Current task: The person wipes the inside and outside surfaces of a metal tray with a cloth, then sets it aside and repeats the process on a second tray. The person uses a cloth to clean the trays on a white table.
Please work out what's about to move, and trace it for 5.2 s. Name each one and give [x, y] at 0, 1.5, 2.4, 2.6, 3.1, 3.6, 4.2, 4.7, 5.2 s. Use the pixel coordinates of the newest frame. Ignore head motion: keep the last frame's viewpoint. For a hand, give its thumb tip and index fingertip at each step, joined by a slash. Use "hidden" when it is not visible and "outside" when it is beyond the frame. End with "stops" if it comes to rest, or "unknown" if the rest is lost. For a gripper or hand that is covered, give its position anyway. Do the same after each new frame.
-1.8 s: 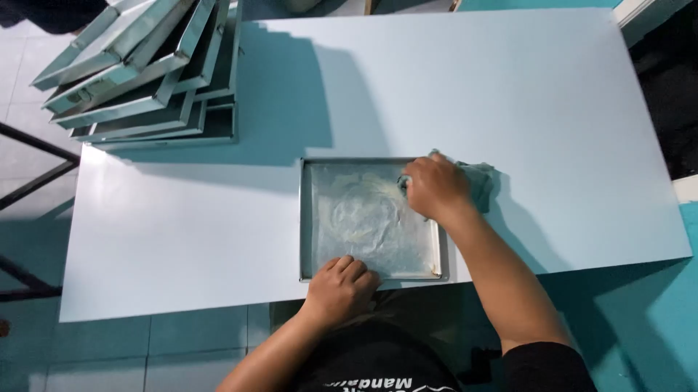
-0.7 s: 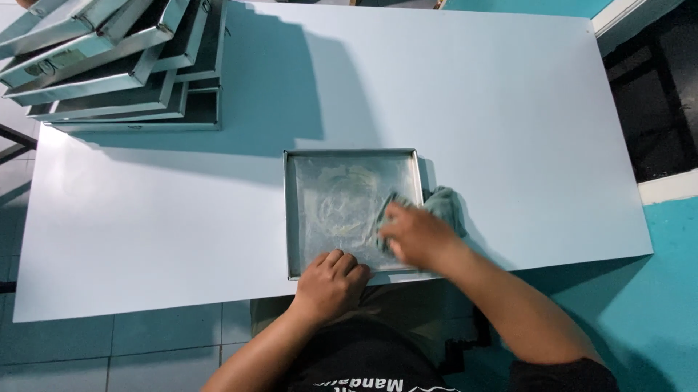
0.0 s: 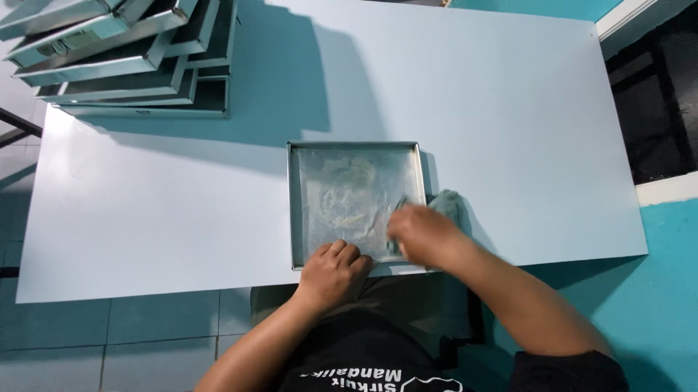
green cloth: [434, 216] [442, 188] [441, 204] [443, 201] [435, 190] [422, 197] [421, 219] [419, 167] [413, 220]
right hand: [406, 237]/[395, 240] [411, 208]/[408, 212] [397, 223]/[393, 226] [399, 216]/[394, 217] [399, 187]/[402, 168] [396, 211]/[390, 205] [398, 242]/[387, 242] [389, 175]/[378, 172] [396, 241]/[384, 241]

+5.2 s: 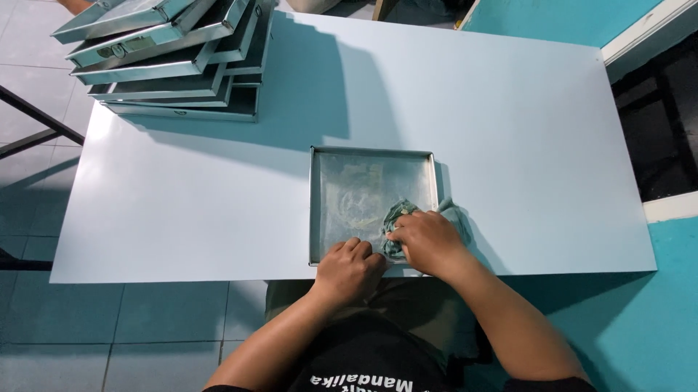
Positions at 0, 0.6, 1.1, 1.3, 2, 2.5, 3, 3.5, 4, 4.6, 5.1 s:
green cloth: [423, 221] [422, 225] [434, 198] [435, 179] [430, 217] [431, 217] [431, 218] [432, 197] [427, 195] [420, 171] [421, 201]
right hand: [406, 241]/[394, 240] [406, 242]/[393, 240] [417, 207]/[405, 205] [411, 179]/[400, 176] [410, 227]/[396, 228] [412, 228]/[398, 230] [412, 231]/[397, 230] [414, 199]/[399, 197] [408, 210]/[394, 207] [392, 177]/[380, 176] [397, 218]/[383, 216]

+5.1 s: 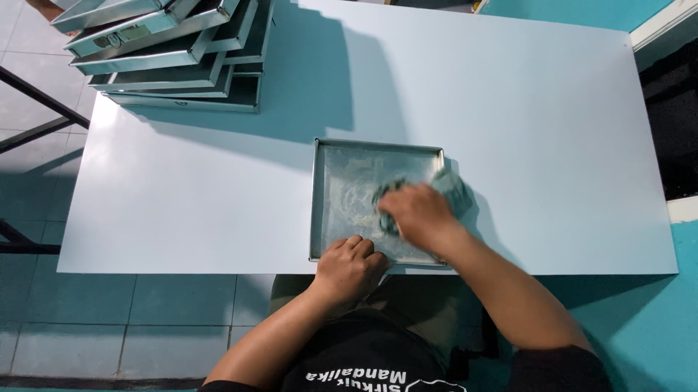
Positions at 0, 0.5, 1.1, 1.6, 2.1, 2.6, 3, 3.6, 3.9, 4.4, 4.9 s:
green cloth: [425, 198] [427, 205] [431, 187] [432, 172] [416, 191] [401, 174] [395, 171] [370, 165] [371, 180] [373, 167] [374, 171]
right hand: [401, 215]/[386, 212] [391, 225]/[382, 212] [403, 195]/[387, 191] [406, 171]/[390, 166] [411, 189]/[400, 193] [357, 166]/[355, 170] [367, 171]/[366, 176] [326, 155]/[328, 159] [331, 188]/[325, 190] [337, 164]/[339, 170] [343, 164]/[341, 171]

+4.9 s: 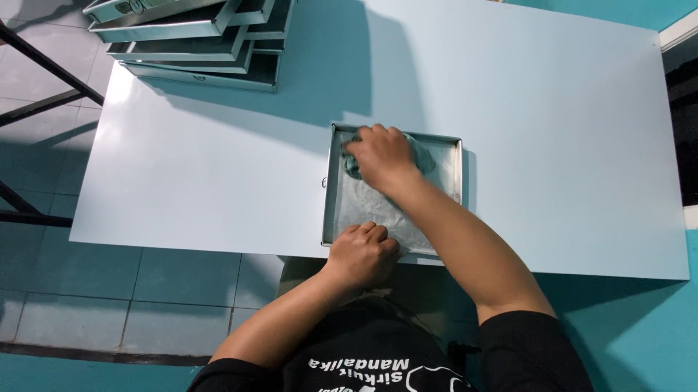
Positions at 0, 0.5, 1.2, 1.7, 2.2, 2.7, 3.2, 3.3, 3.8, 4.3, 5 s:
green cloth: [390, 157] [384, 173] [421, 163] [419, 163] [394, 166] [420, 167] [412, 162] [414, 159] [368, 172] [415, 187] [425, 192]
left hand: [393, 253]/[388, 251] [389, 254]/[387, 249] [393, 250]/[387, 251] [395, 249]/[388, 250] [395, 252]/[388, 249] [398, 248]/[389, 249] [347, 191]/[329, 174] [330, 174]/[314, 159] [327, 176]/[325, 156] stops
right hand: [360, 148]/[357, 155] [350, 176]/[343, 180] [395, 167]/[380, 162] [409, 164]/[392, 166] [364, 175]/[344, 171] [424, 180]/[417, 155] [406, 174]/[410, 156] [406, 174]/[403, 155] [360, 197]/[346, 184] [411, 210]/[402, 198] [428, 216]/[420, 212]

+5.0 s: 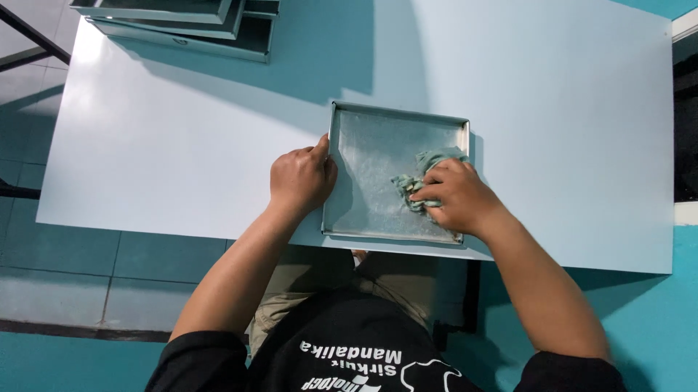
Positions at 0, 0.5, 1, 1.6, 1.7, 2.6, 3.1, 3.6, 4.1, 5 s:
green cloth: [425, 182] [365, 175] [382, 184] [412, 200] [409, 199] [457, 196] [474, 142] [368, 166] [385, 124] [435, 141]
right hand: [427, 207]/[419, 202] [359, 210]/[349, 203] [375, 213]/[366, 206] [415, 232]/[405, 227] [399, 228]/[389, 223] [441, 224]/[442, 229] [440, 170]/[445, 175] [354, 194]/[345, 177] [366, 140]/[362, 134] [418, 161]/[418, 147]

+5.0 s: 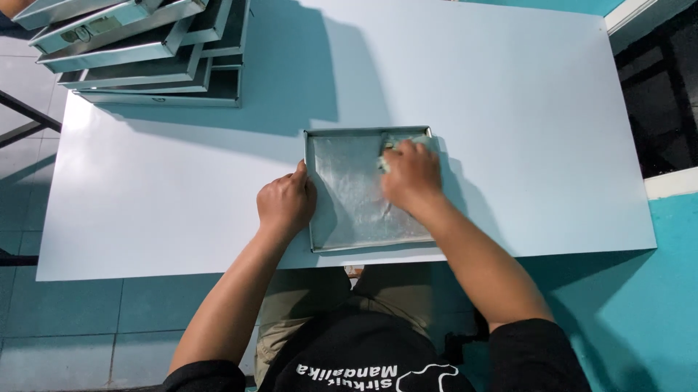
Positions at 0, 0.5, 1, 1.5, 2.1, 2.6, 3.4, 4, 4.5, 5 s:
square metal tray: [374, 189] [373, 188] [375, 188] [373, 187] [374, 188] [372, 188] [373, 188] [387, 160] [393, 187] [373, 203]
green cloth: [404, 155] [376, 188] [344, 197] [382, 200] [401, 196] [357, 209] [425, 185] [464, 181] [486, 241] [495, 245]
left hand: [303, 183]/[304, 168] [301, 182]/[303, 167] [302, 182]/[302, 165] [302, 183]/[303, 166] [302, 183]/[303, 167] [302, 182]/[302, 166] [304, 183]/[302, 167] [313, 166]/[304, 133] [310, 191]/[321, 182] [300, 218]/[316, 208]
right hand: [391, 175]/[389, 162] [378, 212]/[361, 201] [339, 237]/[324, 230] [385, 226]/[369, 223] [407, 219]/[395, 220] [361, 237]/[350, 232] [429, 183]/[442, 142] [492, 175]/[490, 132] [499, 243]/[488, 182] [521, 252]/[503, 219]

